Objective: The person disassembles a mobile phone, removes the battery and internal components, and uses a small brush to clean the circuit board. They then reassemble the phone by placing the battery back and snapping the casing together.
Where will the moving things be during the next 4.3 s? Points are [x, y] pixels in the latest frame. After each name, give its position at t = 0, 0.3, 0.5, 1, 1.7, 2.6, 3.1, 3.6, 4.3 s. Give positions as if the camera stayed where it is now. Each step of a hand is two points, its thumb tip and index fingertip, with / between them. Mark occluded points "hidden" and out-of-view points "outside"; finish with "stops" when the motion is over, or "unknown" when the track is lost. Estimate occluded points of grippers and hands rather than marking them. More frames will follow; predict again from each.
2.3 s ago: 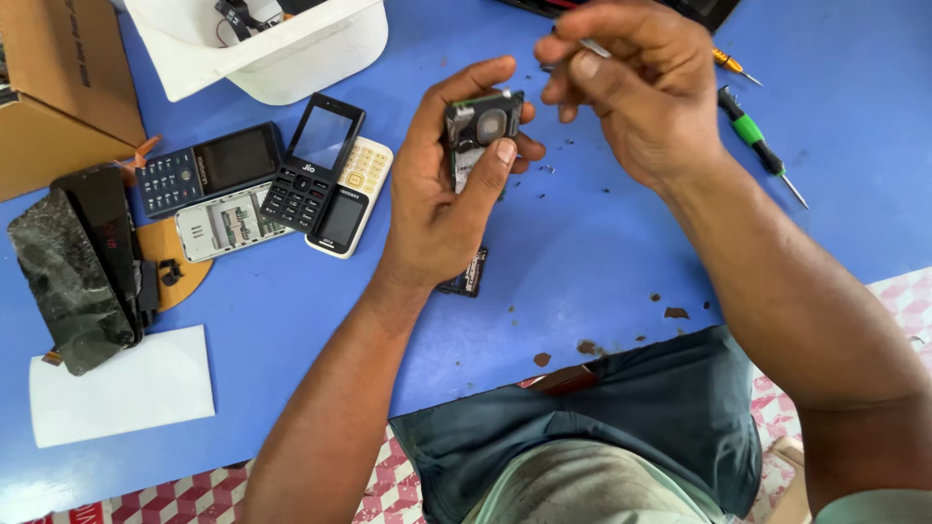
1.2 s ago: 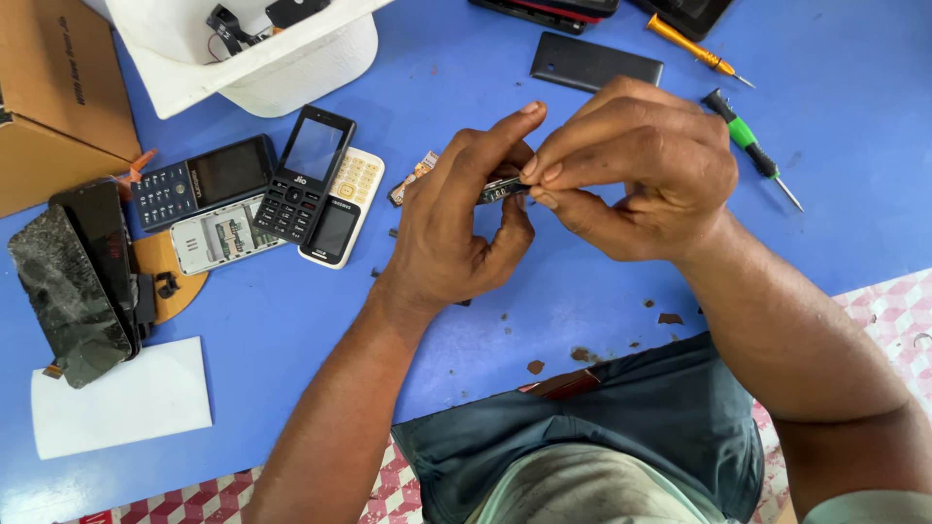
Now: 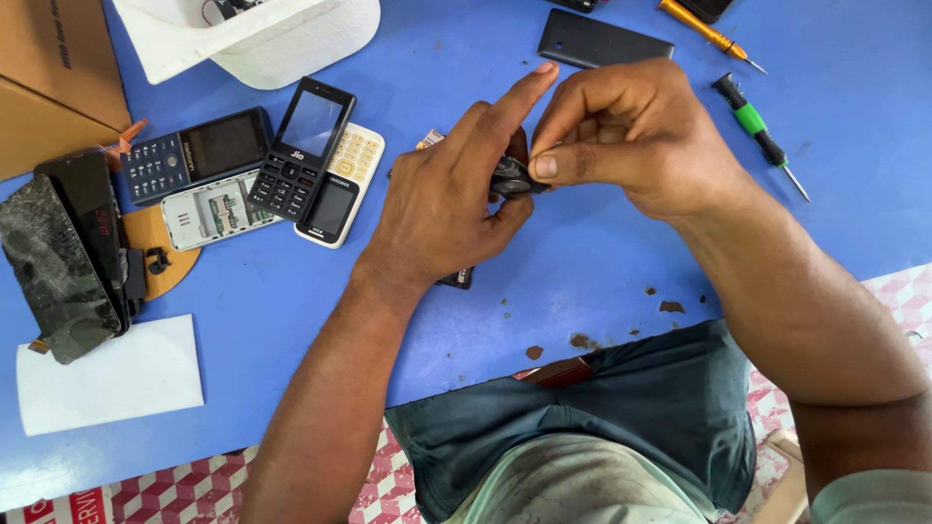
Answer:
phone circuit board with speaker and screen: [510, 179] [498, 161] [503, 171] [489, 152] [473, 168] [473, 199] [481, 203] [486, 176] [477, 180]
thin metal pry pin: hidden hidden [533, 156] [522, 145] [554, 92] hidden hidden hidden hidden
left hand: [524, 190]/[537, 81] [512, 172]/[512, 49] [516, 194]/[518, 58] [520, 175]/[494, 32] [482, 147]/[458, 16] [486, 154]/[541, 73] [504, 170]/[553, 119] [487, 127]/[574, 89] [479, 135]/[562, 76]
right hand: [544, 165]/[544, 150] [534, 132]/[546, 125] [544, 134]/[544, 131] [535, 102]/[536, 99] [570, 82]/[600, 51] [531, 158]/[566, 180] [547, 176]/[570, 179] [521, 132]/[538, 161] [537, 137]/[559, 153]

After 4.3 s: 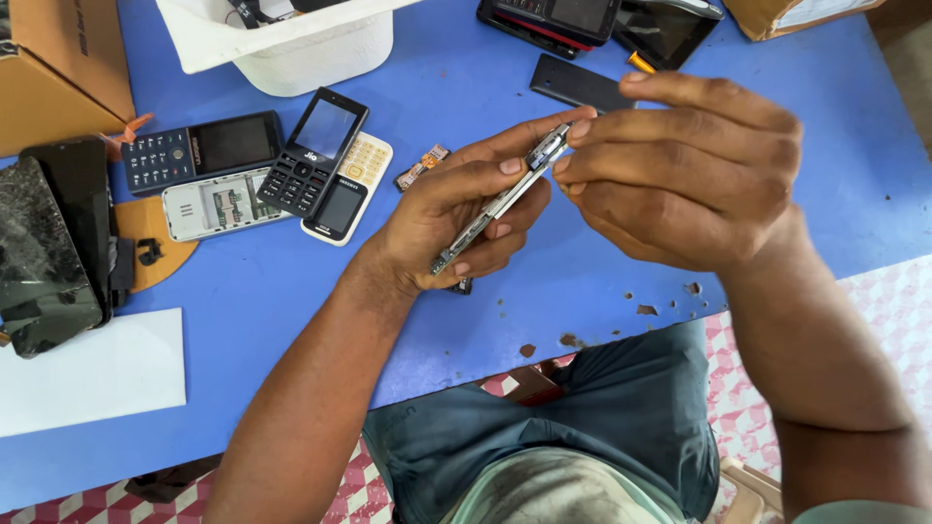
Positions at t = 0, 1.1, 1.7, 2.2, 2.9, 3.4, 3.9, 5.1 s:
phone circuit board with speaker and screen: [501, 199] [514, 212] [513, 211] [510, 202] [524, 192] [501, 158] [488, 149] [470, 157]
thin metal pry pin: hidden hidden hidden hidden hidden [535, 70] [524, 168] hidden
left hand: [514, 158]/[584, 116] [525, 174]/[598, 140] [523, 169]/[596, 138] [517, 154]/[589, 120] [553, 184]/[547, 87] [522, 164]/[526, 77] [511, 195]/[483, 77] [527, 167]/[470, 129]
right hand: [567, 165]/[590, 181] [587, 152]/[619, 174] [577, 158]/[597, 176] [569, 167]/[585, 171] [559, 156]/[597, 182] [566, 83]/[582, 65] [537, 169]/[567, 148] [519, 158]/[546, 164]

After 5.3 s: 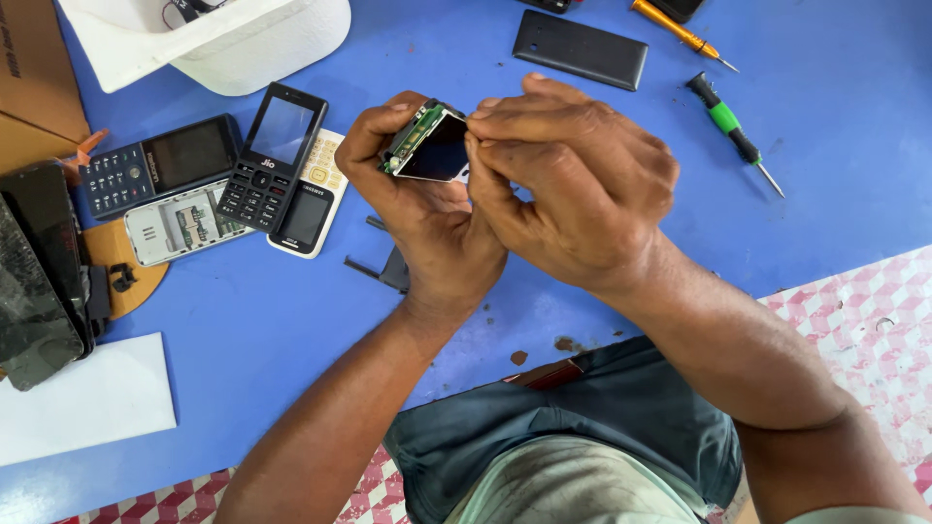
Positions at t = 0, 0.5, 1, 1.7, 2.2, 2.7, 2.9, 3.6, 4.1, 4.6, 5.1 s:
phone circuit board with speaker and screen: [431, 148] [426, 155] [422, 149] [428, 159] [421, 153] [422, 156] [417, 155] [457, 153] [452, 147] [461, 141] [464, 145]
thin metal pry pin: hidden [462, 142] [452, 126] [490, 114] [492, 113] [486, 123] [480, 125] hidden hidden hidden hidden
left hand: [507, 155]/[417, 127] [507, 156]/[414, 134] [498, 147]/[409, 130] [491, 130]/[434, 96] [474, 120]/[430, 97] [469, 128]/[429, 105] [470, 121]/[431, 104] [360, 107]/[415, 119] [375, 128]/[424, 140] [406, 136]/[430, 136] [399, 136]/[421, 130]
right hand: [472, 131]/[500, 151] [469, 148]/[495, 131] [460, 135]/[483, 147] [512, 108]/[526, 95] [522, 103]/[515, 90] [507, 117]/[499, 110] [492, 132]/[489, 114] [479, 139]/[482, 124] [473, 155]/[478, 136] [482, 117]/[491, 122] [482, 128]/[490, 117]

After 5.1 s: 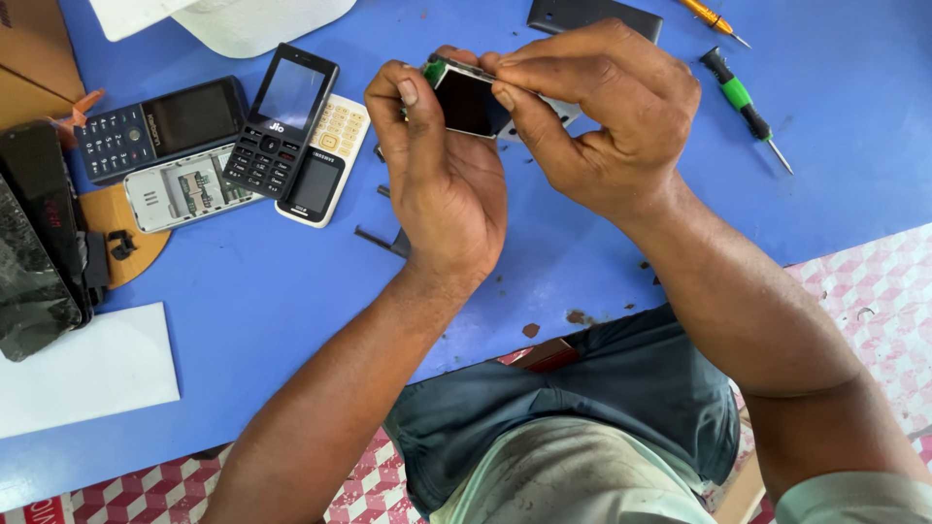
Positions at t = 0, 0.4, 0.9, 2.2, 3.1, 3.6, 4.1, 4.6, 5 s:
phone circuit board with speaker and screen: [478, 102] [475, 102] [475, 68] [482, 87] [464, 66] [479, 76] [453, 87] [487, 107] [479, 114]
left hand: [406, 88]/[430, 82] [420, 84]/[431, 67] [438, 80]/[445, 61] [456, 61]/[453, 50] [524, 81]/outside [514, 88]/outside [475, 84]/outside [513, 124]/outside [489, 127]/outside
right hand: [499, 82]/[512, 68] [493, 81]/[504, 69] [500, 50]/[500, 44] [500, 83]/[516, 67] [505, 63]/[522, 61] [517, 49]/[516, 40] [553, 56]/[551, 44] [497, 97]/[481, 17] [518, 92]/[506, 51]

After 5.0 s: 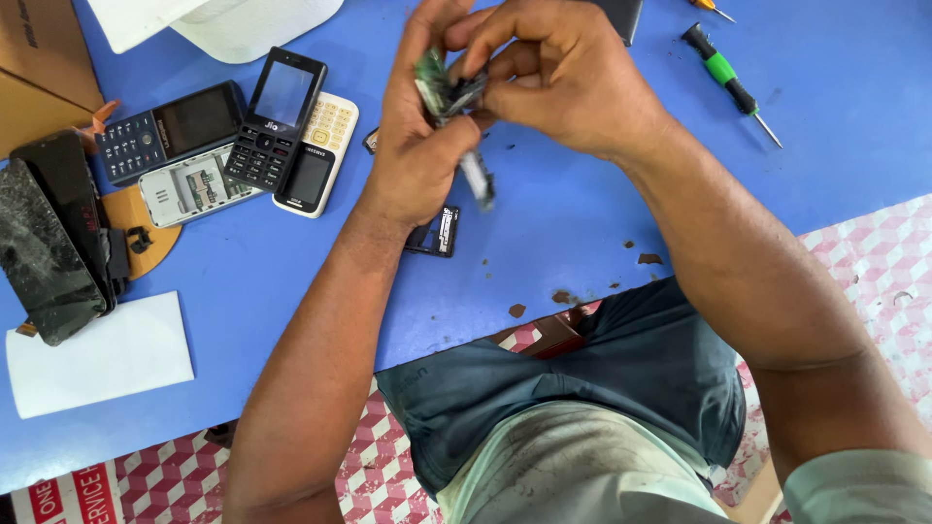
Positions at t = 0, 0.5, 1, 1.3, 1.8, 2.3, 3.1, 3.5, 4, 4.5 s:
phone circuit board with speaker and screen: [456, 122] [435, 122] [426, 134] [422, 141] [416, 160] [403, 167] [419, 171] [421, 175] [415, 155] [469, 145]
left hand: [468, 134]/[460, 10] [373, 33]/outside [321, 59]/outside [267, 124]/[462, 29] [247, 92]/[426, 18] [222, 107]/[396, 2] [244, 108]/[428, 6] [248, 112]/[443, 10] [244, 85]/outside [393, 48]/[481, 6]
right hand: [491, 98]/[475, 61] [459, 129]/[447, 121] [461, 178]/[454, 183] [477, 192]/[459, 193] [468, 197]/[453, 217] [510, 156]/[544, 155] [522, 104]/[551, 88] [524, 99]/[555, 82] [492, 165]/[481, 147] [519, 54]/[516, 47]

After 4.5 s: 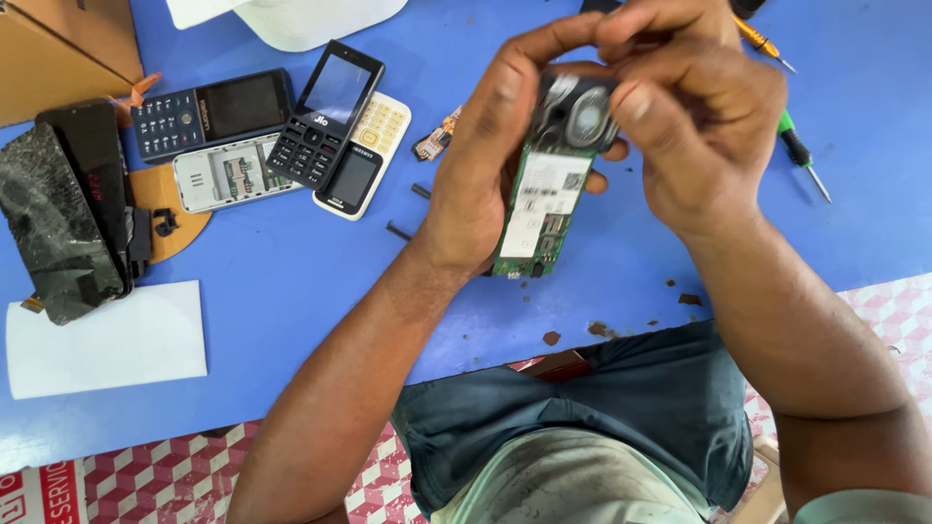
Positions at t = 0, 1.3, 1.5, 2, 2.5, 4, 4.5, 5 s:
phone circuit board with speaker and screen: [553, 178] [597, 112] [617, 133] [631, 157] [621, 166] [598, 128] [532, 86] [497, 85]
left hand: [508, 75]/[588, 46] [578, 148]/[597, 75] [591, 152]/[629, 94] [597, 170]/[642, 112] [590, 162]/[633, 114] [582, 148]/[612, 99] [523, 88]/[543, 54] [489, 78]/[515, 52]
right hand: [628, 100]/[617, 90] [625, 206]/[629, 166] [700, 119]/[748, 44] [616, 155]/[687, 73] [641, 148]/[655, 97] [679, 65]/[688, 51] unknown

